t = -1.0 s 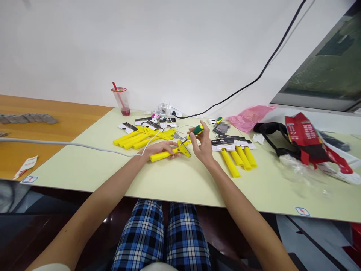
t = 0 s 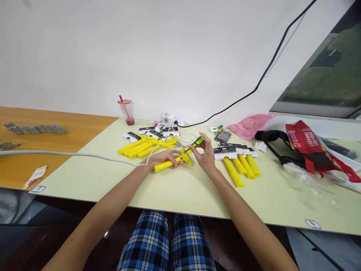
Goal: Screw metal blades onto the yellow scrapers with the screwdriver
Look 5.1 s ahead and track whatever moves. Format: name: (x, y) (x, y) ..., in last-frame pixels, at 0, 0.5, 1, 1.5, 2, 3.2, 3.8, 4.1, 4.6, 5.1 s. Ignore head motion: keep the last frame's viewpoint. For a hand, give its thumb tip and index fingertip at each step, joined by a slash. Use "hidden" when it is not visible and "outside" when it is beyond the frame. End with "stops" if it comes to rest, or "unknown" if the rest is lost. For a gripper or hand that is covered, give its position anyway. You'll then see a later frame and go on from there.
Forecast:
left hand: (176, 165)/(183, 154) (175, 163)/(179, 151) (176, 162)/(178, 151) (176, 162)/(181, 151) (176, 161)/(179, 151) (178, 159)/(178, 147) (178, 158)/(177, 146) stops
right hand: (190, 145)/(198, 132) (192, 144)/(200, 130) (195, 143)/(199, 129) (194, 144)/(201, 128) (192, 144)/(201, 129) (195, 143)/(202, 134) (194, 142)/(202, 139) (195, 142)/(199, 136) (193, 143)/(196, 140) (193, 144)/(197, 140)

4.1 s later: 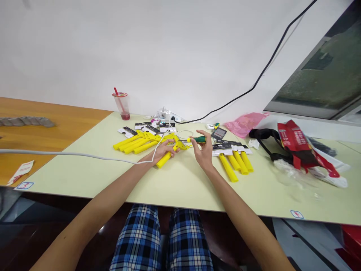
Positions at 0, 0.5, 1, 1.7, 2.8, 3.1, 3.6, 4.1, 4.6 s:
left hand: (175, 153)/(174, 141) (175, 152)/(173, 140) (175, 153)/(173, 140) (174, 153)/(173, 141) (175, 153)/(173, 142) (175, 153)/(173, 142) (175, 154)/(173, 141) (175, 148)/(170, 136) (174, 147)/(170, 134)
right hand: (193, 138)/(197, 132) (191, 139)/(194, 136) (191, 139)/(195, 136) (192, 137)/(198, 135) (190, 139)/(194, 137) (189, 141)/(194, 136) (188, 139)/(200, 142) (185, 141)/(195, 148) (185, 142)/(192, 150)

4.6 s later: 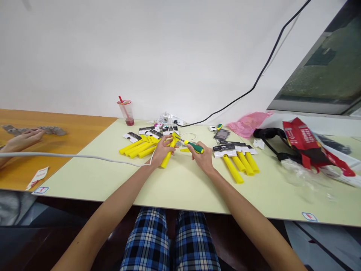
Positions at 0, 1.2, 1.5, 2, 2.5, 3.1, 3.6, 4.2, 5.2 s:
green and yellow screwdriver: (193, 147) (193, 144) (191, 145) (192, 144) (207, 137) (206, 137) (204, 139) stops
yellow scraper: (169, 153) (162, 146) (162, 147) (163, 147) (168, 152) stops
left hand: (177, 150)/(173, 137) (165, 142)/(161, 129) (166, 142)/(163, 128) (168, 143)/(164, 129) (173, 147)/(169, 139) (175, 150)/(174, 141) stops
right hand: (187, 144)/(195, 152) (189, 141)/(195, 144) (188, 142)/(194, 145) (189, 142)/(194, 144) (205, 133)/(210, 137) (203, 133)/(209, 137) (200, 135)/(207, 138) stops

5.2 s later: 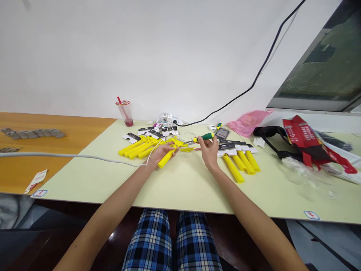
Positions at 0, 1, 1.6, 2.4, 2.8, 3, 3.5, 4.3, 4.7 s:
left hand: (174, 150)/(175, 141) (178, 151)/(178, 143) (177, 152)/(177, 144) (177, 152)/(178, 144) (177, 152)/(178, 144) (176, 151)/(177, 143) (177, 152)/(178, 145) (182, 153)/(181, 148) (181, 152)/(178, 147)
right hand: (198, 136)/(206, 139) (194, 140)/(203, 130) (198, 137)/(209, 129) (198, 137)/(209, 129) (199, 136)/(211, 129) (200, 136)/(213, 129) (197, 137)/(208, 128) (195, 139)/(204, 126) (196, 139)/(204, 126)

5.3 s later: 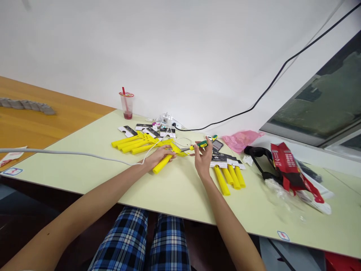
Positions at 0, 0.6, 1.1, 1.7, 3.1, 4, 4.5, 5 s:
right hand: (195, 145)/(206, 135) (192, 146)/(201, 140) (192, 148)/(197, 140) (193, 150)/(198, 144) (194, 146)/(198, 141) (194, 147)/(200, 138) (192, 146)/(204, 144) (193, 146)/(197, 139)

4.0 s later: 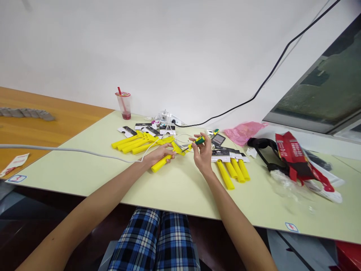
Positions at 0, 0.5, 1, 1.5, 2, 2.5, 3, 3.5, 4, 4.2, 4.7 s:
right hand: (193, 142)/(200, 132) (192, 141)/(204, 138) (193, 142)/(197, 134) (192, 142)/(197, 135) (191, 143)/(198, 133) (190, 144)/(196, 133) (190, 144)/(196, 134) (190, 143)/(199, 132) (191, 143)/(198, 134) (194, 142)/(200, 134) (192, 142)/(198, 136)

